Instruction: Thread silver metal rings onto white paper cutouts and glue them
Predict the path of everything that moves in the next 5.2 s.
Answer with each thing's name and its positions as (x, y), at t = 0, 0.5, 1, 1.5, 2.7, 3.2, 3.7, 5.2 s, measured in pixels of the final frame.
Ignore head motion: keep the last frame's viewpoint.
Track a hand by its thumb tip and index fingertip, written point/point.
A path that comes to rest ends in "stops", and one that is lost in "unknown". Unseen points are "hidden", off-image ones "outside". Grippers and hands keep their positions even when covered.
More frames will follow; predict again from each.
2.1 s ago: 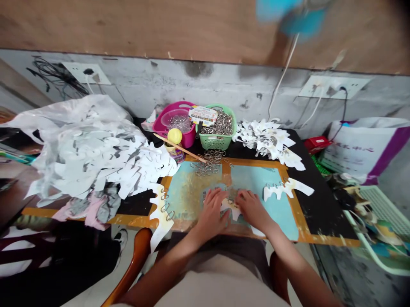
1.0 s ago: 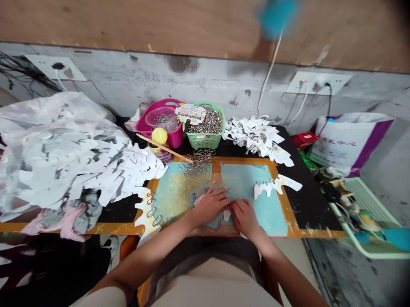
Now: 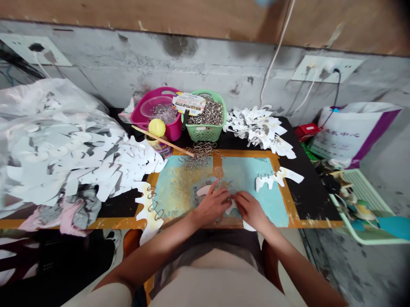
left hand: (227, 204)/(231, 204) (227, 202)/(232, 203) (227, 202)/(232, 203) (226, 205)/(234, 204) (226, 205)/(232, 205) (227, 205)/(231, 205) (226, 205)/(235, 204) (228, 198)/(237, 198)
right hand: (239, 202)/(231, 200) (238, 207)/(233, 206) (238, 205)/(232, 204) (242, 210)/(234, 195) (247, 198)/(246, 197) (235, 200)/(235, 202) (239, 201)/(236, 196) (240, 209)/(238, 197)

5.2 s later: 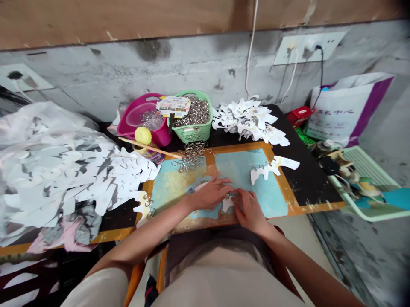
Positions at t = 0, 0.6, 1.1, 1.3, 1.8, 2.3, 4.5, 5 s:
white paper cutout with metal rings: (227, 203) (226, 203) (226, 202) (226, 202) (226, 205) (230, 202) (219, 210) (219, 211)
left hand: (223, 195)/(232, 194) (222, 196)/(223, 199) (221, 195)/(224, 195) (221, 196)/(226, 194) (224, 202)/(223, 203) (223, 210)/(225, 206) (210, 204)/(216, 205) (219, 212)/(209, 223)
right hand: (237, 204)/(233, 192) (232, 202)/(224, 194) (232, 201)/(227, 193) (233, 202)/(228, 195) (230, 205)/(231, 207) (242, 189)/(238, 187) (220, 205)/(225, 212) (217, 205)/(219, 208)

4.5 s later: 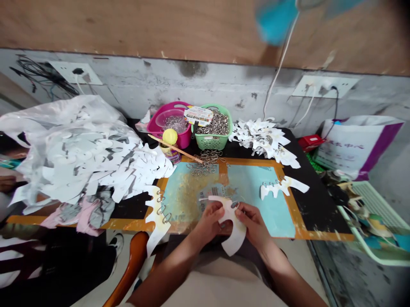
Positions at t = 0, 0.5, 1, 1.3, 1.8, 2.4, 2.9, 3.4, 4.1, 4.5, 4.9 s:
white paper cutout with metal rings: (232, 217) (233, 216) (235, 220) (231, 218) (229, 221) (218, 208) (220, 208) (219, 208) (219, 207) (220, 219) (216, 214)
left hand: (227, 208)/(228, 211) (234, 217)/(221, 228) (233, 217)/(222, 229) (227, 212)/(217, 224) (223, 213)/(219, 224) (211, 202)/(208, 197) (216, 202)/(209, 201) (218, 200)/(213, 199) (218, 203)/(212, 201) (217, 218)/(214, 215) (213, 208)/(210, 206)
right hand: (234, 212)/(237, 220) (232, 210)/(232, 215) (233, 209)/(241, 217) (234, 205)/(234, 211) (233, 216)/(234, 220) (227, 211)/(227, 216) (224, 198)/(227, 195) (225, 194)/(227, 196) (222, 201)/(219, 200) (227, 214)/(227, 219) (220, 207)/(221, 209)

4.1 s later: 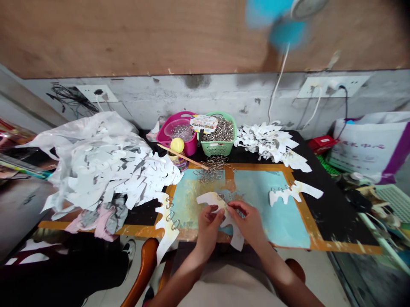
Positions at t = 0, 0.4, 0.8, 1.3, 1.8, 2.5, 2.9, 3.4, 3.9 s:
white paper cutout with metal rings: (226, 214) (227, 226) (223, 221) (226, 221) (227, 223) (234, 223) stops
left hand: (225, 209)/(219, 208) (224, 226)/(222, 222) (220, 215)/(218, 213) (220, 216)/(217, 214) (212, 223)/(204, 210) (232, 219)/(236, 217) (233, 221)/(238, 221) stops
right hand: (229, 207)/(227, 207) (234, 222)/(235, 226) (227, 214)/(229, 216) (227, 215)/(226, 215) (235, 218)/(235, 225) (239, 223)/(235, 225) (240, 220)/(234, 222) (246, 222)/(236, 220) (243, 226)/(235, 214)

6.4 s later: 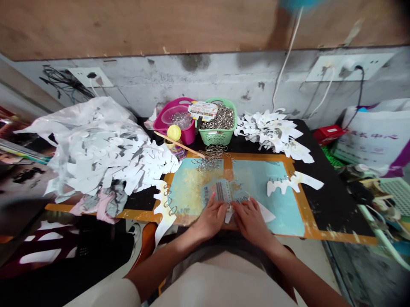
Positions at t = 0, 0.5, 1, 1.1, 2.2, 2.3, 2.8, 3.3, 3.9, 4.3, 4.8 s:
left hand: (224, 210)/(229, 211) (223, 210)/(228, 209) (225, 215)/(230, 208) (225, 213)/(230, 208) (228, 222)/(230, 214) (228, 221)/(230, 214) (215, 225)/(224, 220) (181, 194)/(186, 190) (228, 203)/(224, 211) (233, 208)/(224, 213) (234, 212)/(227, 210)
right hand: (237, 215)/(229, 204) (235, 212)/(227, 203) (239, 213)/(232, 207) (244, 209)/(239, 202) (237, 210)/(233, 210) (239, 202)/(235, 199) (231, 208)/(233, 208) (231, 207)/(236, 209) (236, 204)/(232, 200) (234, 201)/(232, 205) (232, 201)/(236, 183)

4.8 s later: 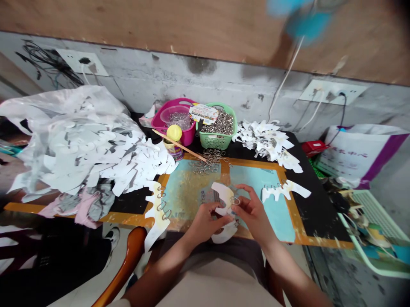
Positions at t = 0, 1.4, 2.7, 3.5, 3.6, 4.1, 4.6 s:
left hand: (234, 218)/(226, 216) (223, 206)/(220, 211) (228, 212)/(218, 206) (225, 202)/(218, 202) (223, 203)/(218, 203) (225, 205)/(217, 202) (233, 218)/(224, 213)
right hand: (233, 206)/(237, 188) (231, 218)/(230, 225) (228, 207)/(231, 215) (228, 210)/(234, 219) (231, 212)/(234, 220) (233, 210)/(235, 219) (231, 208)/(229, 212)

